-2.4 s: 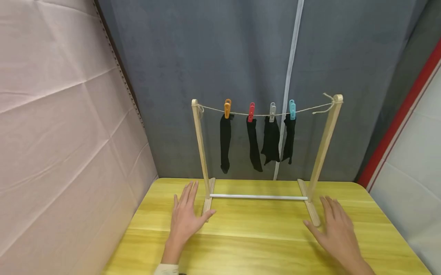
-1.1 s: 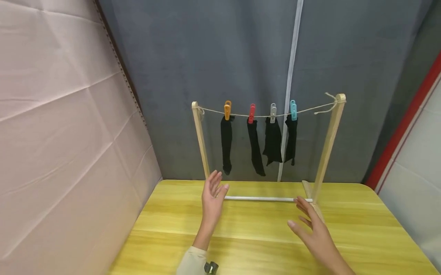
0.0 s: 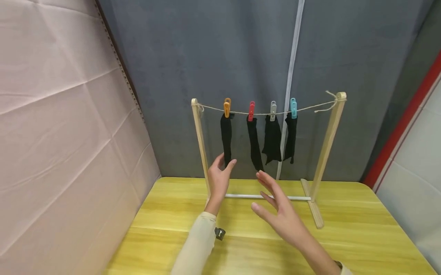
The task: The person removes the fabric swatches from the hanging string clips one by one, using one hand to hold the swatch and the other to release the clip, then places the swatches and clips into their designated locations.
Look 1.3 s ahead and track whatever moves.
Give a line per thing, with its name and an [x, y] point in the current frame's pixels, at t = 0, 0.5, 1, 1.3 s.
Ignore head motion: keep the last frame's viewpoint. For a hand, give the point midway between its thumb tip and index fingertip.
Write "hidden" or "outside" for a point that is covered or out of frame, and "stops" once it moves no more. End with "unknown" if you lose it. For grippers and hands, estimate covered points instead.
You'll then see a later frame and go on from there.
right hand: [256, 189] [245, 173] [238, 147] [235, 122]

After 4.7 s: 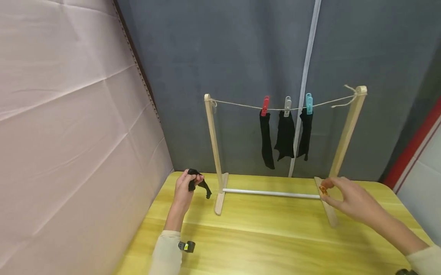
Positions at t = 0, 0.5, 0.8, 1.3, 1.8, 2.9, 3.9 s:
narrow black fabric strip: [198, 180] [202, 186] [200, 199] [195, 208] [191, 212] [196, 206] [196, 206]
orange clothespin: [323, 189] [343, 213] [356, 220] [358, 224] [362, 225] hidden [363, 230]
left hand: [194, 178] [193, 185] [188, 200] [178, 226] [172, 228] [188, 193] [246, 181]
right hand: [322, 196] [341, 220] [353, 224] [354, 228] [357, 229] [344, 208] [307, 196]

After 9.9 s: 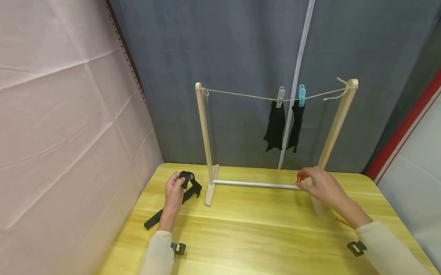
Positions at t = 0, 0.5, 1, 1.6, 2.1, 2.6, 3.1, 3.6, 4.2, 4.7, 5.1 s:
curved black fabric strip: [190, 182] [181, 193] [177, 200] [173, 204] [174, 202] [179, 198] stops
red clothespin: [299, 180] [306, 187] [320, 196] [328, 205] [332, 207] [331, 210] stops
left hand: [183, 180] [170, 198] [159, 217] [151, 224] [148, 218] [158, 195] [176, 187] [199, 174] [234, 164] [256, 148] [270, 138]
right hand: [299, 183] [304, 191] [317, 201] [328, 212] [331, 215] [330, 215] [330, 201] [327, 184] [320, 172] [307, 167] [301, 163]

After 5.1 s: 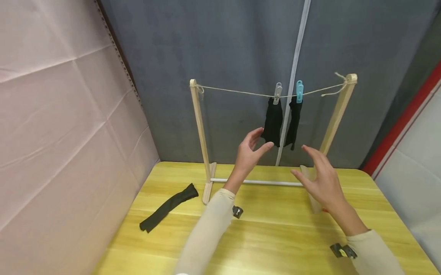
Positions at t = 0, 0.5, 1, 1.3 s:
left hand: [267, 136] [277, 137] stops
right hand: [299, 161] [297, 157] [295, 131] [287, 106]

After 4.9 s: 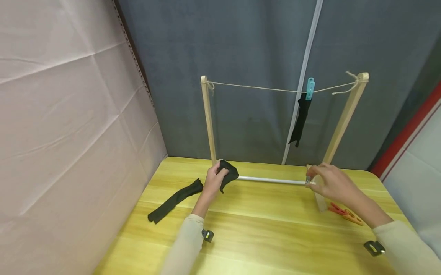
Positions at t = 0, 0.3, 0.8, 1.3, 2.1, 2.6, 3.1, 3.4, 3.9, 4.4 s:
wide black fabric swatch: [229, 173] [212, 180] [192, 191] [183, 198] [178, 200] [177, 196] stops
grey clothespin: [309, 180] [318, 188] [326, 199] [329, 203] [332, 207] [332, 208] [333, 208] [334, 209] [338, 211] [338, 211]
left hand: [227, 171] [211, 178] [189, 190] [179, 195] [161, 199] [167, 186] [186, 175] [197, 172] [225, 162] [271, 145]
right hand: [309, 184] [318, 193] [327, 201] [329, 204] [332, 212] [332, 213] [333, 213] [333, 212] [330, 187] [326, 165]

